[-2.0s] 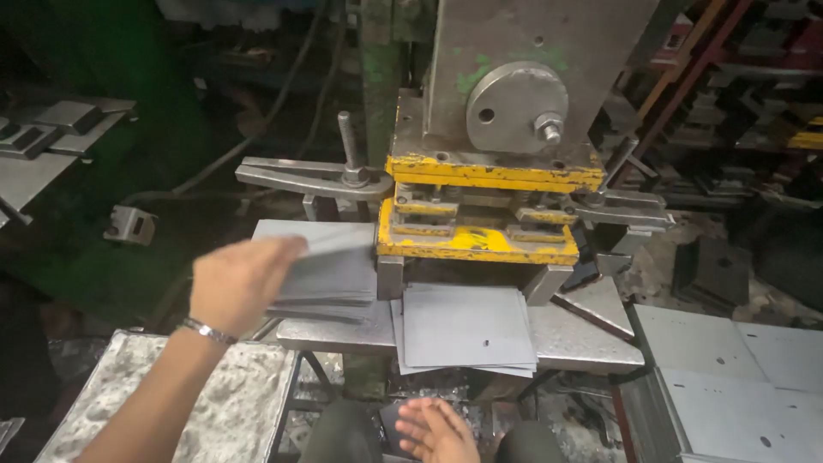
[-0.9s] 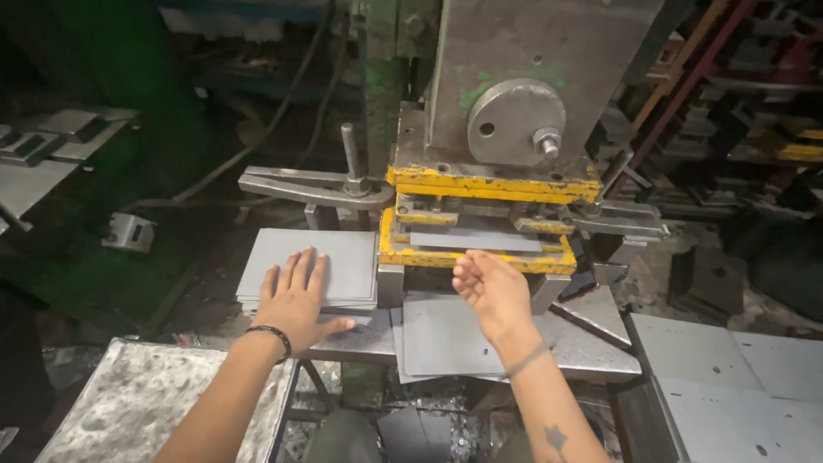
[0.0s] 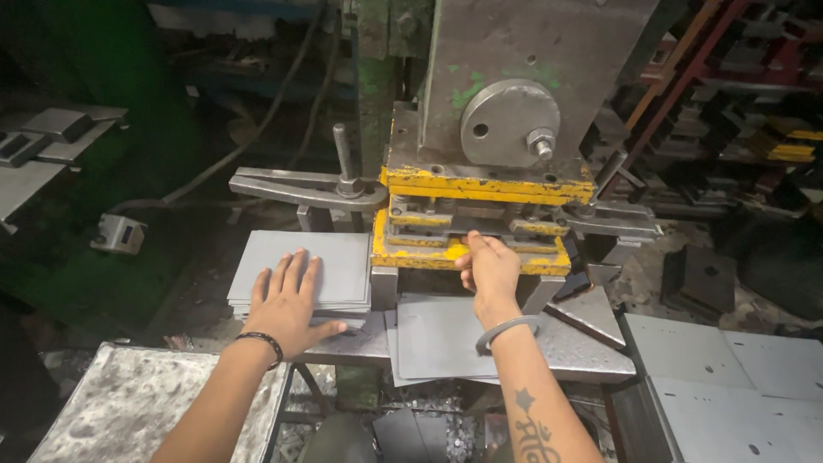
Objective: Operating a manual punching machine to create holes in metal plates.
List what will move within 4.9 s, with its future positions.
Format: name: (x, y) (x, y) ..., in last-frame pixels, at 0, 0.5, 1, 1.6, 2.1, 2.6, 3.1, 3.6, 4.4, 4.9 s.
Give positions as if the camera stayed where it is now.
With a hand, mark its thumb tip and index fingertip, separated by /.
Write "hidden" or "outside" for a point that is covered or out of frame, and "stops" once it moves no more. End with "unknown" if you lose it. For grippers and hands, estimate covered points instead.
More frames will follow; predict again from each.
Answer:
gray metal plate: (473, 237) (473, 238) (474, 235) (480, 312) (446, 337) stops
gray metal plate: (302, 266) (302, 266) (302, 266) (302, 266) (288, 225) (269, 254) (427, 316) (469, 241) stops
left hand: (345, 329)/(312, 259) (344, 329)/(312, 258) (344, 330)/(312, 260) (338, 321)/(312, 260) (278, 250)/(292, 227) (289, 270)/(303, 255) (361, 262)/(344, 243) (357, 320)/(320, 257) (354, 326)/(319, 259) (351, 325)/(319, 259)
right hand: (473, 234)/(464, 242) (473, 235)/(463, 241) (480, 218)/(482, 224) (488, 357)/(485, 372) (475, 383)/(458, 410) (464, 395)/(447, 418) (447, 343)/(434, 334) (482, 256)/(474, 255) (475, 234)/(469, 241) (476, 237)/(467, 244)

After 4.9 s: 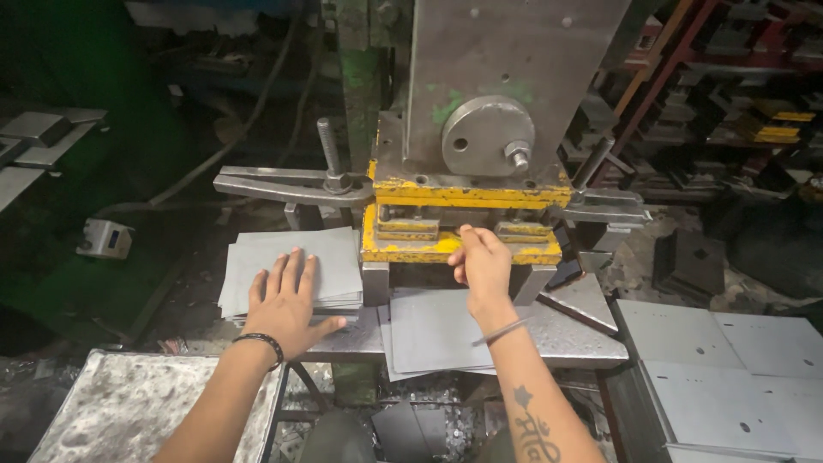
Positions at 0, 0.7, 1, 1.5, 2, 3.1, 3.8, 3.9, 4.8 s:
gray metal plate: (463, 231) (463, 239) (462, 317) (440, 330) (440, 330) (440, 330) (440, 330) (440, 330) hidden
gray metal plate: (296, 268) (296, 268) (291, 269) (378, 348) (461, 249) (461, 231) (460, 231) (461, 232) (440, 332)
left hand: (343, 324)/(308, 258) (340, 318)/(307, 257) (324, 312)/(313, 265) (391, 284)/(369, 277) (341, 302)/(295, 251) (341, 304)/(294, 253) (342, 304)/(295, 253) (341, 304)/(294, 253) (322, 336)/(291, 268)
right hand: (466, 229)/(457, 237) (473, 253)/(473, 262) (475, 357)/(466, 373) (403, 369)/(392, 361) (474, 259)/(472, 269) (465, 226)/(457, 232) (466, 220)/(461, 226) (468, 225)/(466, 230) (453, 389)/(441, 415)

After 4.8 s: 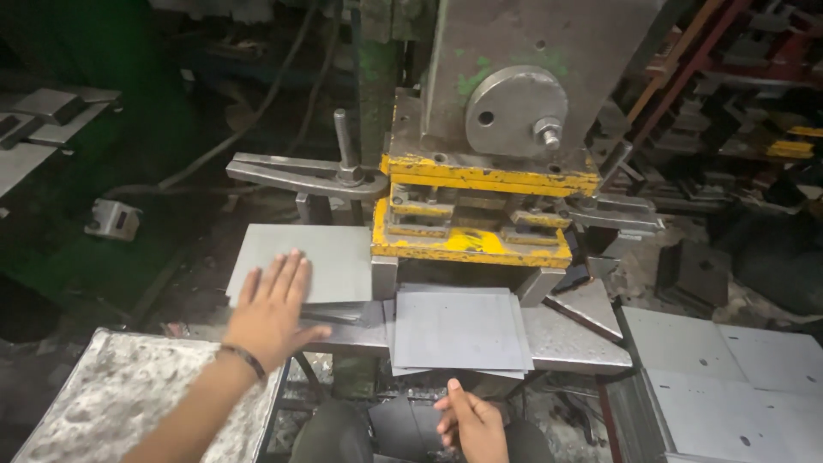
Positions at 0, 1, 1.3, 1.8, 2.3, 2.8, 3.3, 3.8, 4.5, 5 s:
gray metal plate: (302, 262) (452, 312) (482, 255) (479, 245) (476, 228) (476, 228) (475, 228) (475, 229) (479, 294) (450, 327)
gray metal plate: hidden (300, 260) (300, 260) (300, 260) (300, 260) (300, 260) (300, 260) (300, 260) (300, 260) (283, 263)
left hand: (328, 327)/(301, 257) (349, 240)/(342, 237) (362, 313)/(323, 242) (364, 313)/(323, 244) (363, 315)/(322, 244) (361, 314)/(321, 243) (361, 311)/(320, 244) (357, 312)/(320, 245) (350, 307)/(323, 242) (286, 288)/(316, 257)
right hand: (455, 387)/(441, 413) (491, 341)/(480, 344) (507, 286)/(500, 284) (481, 261)/(476, 262) (479, 224)/(473, 228) (474, 223)/(467, 228) (475, 223)/(463, 233) (479, 225)/(466, 232) (484, 340)/(478, 356) (476, 364)/(462, 386)

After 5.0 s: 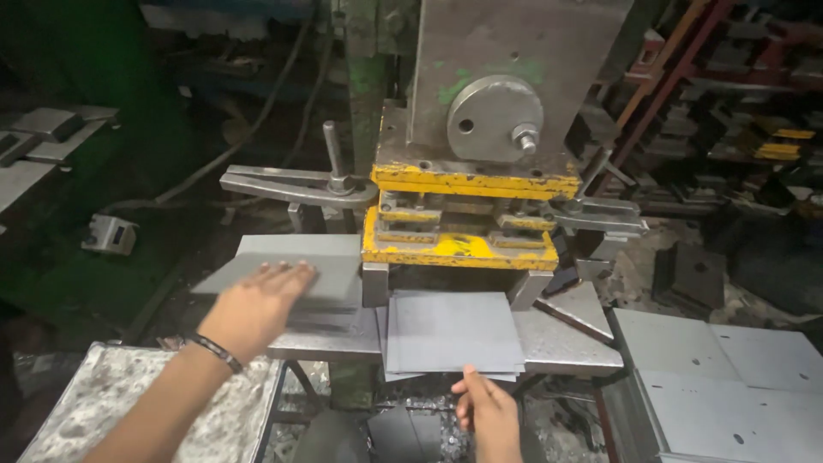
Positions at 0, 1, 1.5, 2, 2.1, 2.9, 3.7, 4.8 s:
gray metal plate: (276, 274) (472, 271) (462, 231) (461, 232) (460, 232) (458, 230) (457, 319) (457, 319)
gray metal plate: hidden (292, 271) (292, 271) (292, 271) (292, 271) (292, 271) (277, 283) (361, 365)
left hand: (280, 299)/(309, 267) (365, 336)/(331, 261) (365, 337)/(332, 262) (362, 338)/(333, 263) (362, 338)/(333, 263) (362, 337)/(332, 262) (304, 318)/(327, 287) (389, 287)/(395, 281)
right hand: (470, 370)/(457, 393) (488, 302)/(480, 307) (452, 239)/(445, 244) (461, 231)/(452, 242) (461, 231)/(452, 241) (463, 225)/(459, 233) (469, 374)/(457, 396) (402, 384)/(391, 372)

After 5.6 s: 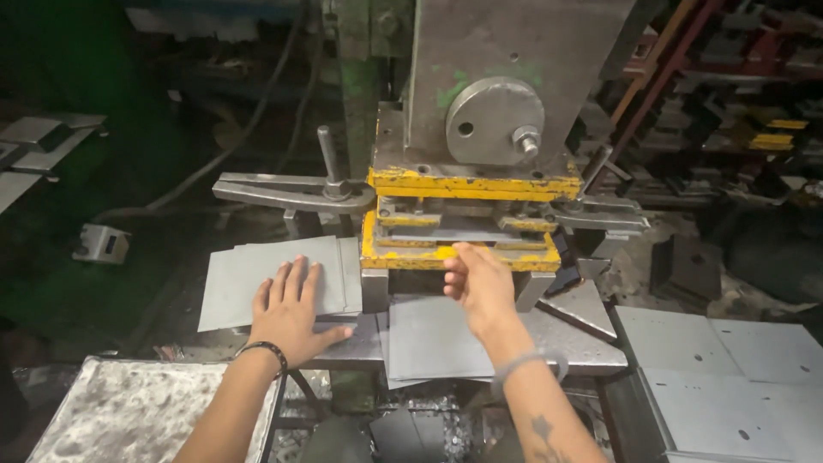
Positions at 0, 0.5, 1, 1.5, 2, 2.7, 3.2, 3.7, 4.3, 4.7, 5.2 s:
gray metal plate: (463, 237) (458, 234) (459, 237) (461, 231) (458, 340) stops
gray metal plate: (275, 282) (275, 282) (275, 282) (275, 282) (278, 301) (276, 299) (342, 372) (456, 253) (459, 232) stops
left hand: (348, 333)/(311, 264) (343, 336)/(309, 265) (345, 333)/(310, 264) (345, 331)/(311, 263) (317, 338)/(324, 294) (316, 355)/(327, 315) (364, 278)/(365, 295) (336, 315)/(302, 266) (335, 316)/(299, 267) (336, 317)/(299, 267) (342, 327)/(299, 265)
right hand: (463, 247)/(458, 249) (461, 233)/(459, 238) (463, 232)/(455, 242) (468, 232)/(464, 234) (470, 377)/(464, 401) (437, 398)/(433, 424) (404, 385)/(380, 374) (463, 260)/(458, 261) (458, 232)/(454, 236) (460, 229)/(453, 240) (461, 230)/(451, 242)

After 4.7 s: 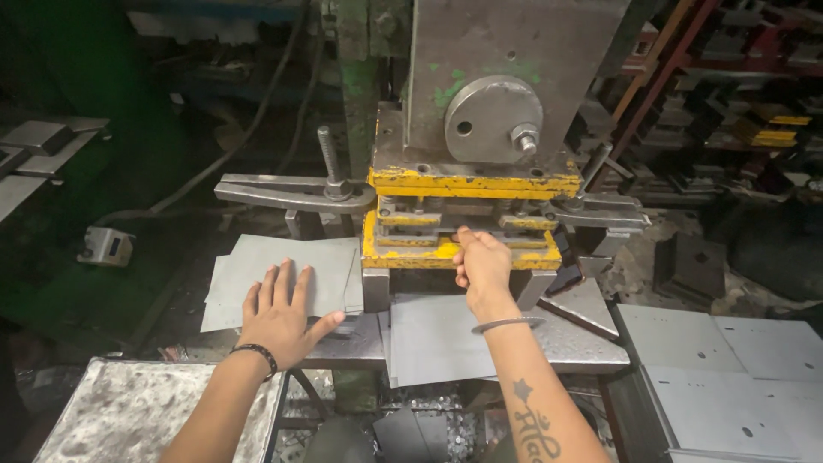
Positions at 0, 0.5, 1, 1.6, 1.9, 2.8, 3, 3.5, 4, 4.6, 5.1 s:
gray metal plate: (462, 231) (461, 234) (463, 231) (456, 331) (447, 343) (447, 343) (447, 343) (447, 343) (447, 343) (447, 343) hidden
gray metal plate: (285, 275) (285, 275) (285, 275) (281, 279) (293, 261) (462, 233) (463, 230) (462, 230) (465, 236) (471, 302) (455, 336)
gray metal plate: hidden hidden hidden hidden hidden (279, 282) (279, 282) (279, 282) (292, 286) (287, 297) (333, 289)
left hand: (339, 317)/(302, 267) (346, 328)/(302, 265) (343, 329)/(302, 266) (308, 328)/(313, 286) (301, 251)/(290, 250) (378, 263)/(382, 261) (343, 259)/(333, 256) (363, 326)/(325, 262) (371, 341)/(347, 280) (363, 331)/(346, 284) (325, 233)/(313, 231)
right hand: (463, 229)/(456, 240) (464, 230)/(454, 242) (463, 228)/(461, 235) (470, 369)/(463, 391) (462, 388)/(452, 415) (456, 239)/(450, 242) (456, 231)/(456, 241) (462, 230)/(453, 241) (464, 234)/(457, 241) (481, 349)/(477, 365) (445, 394)/(437, 418)

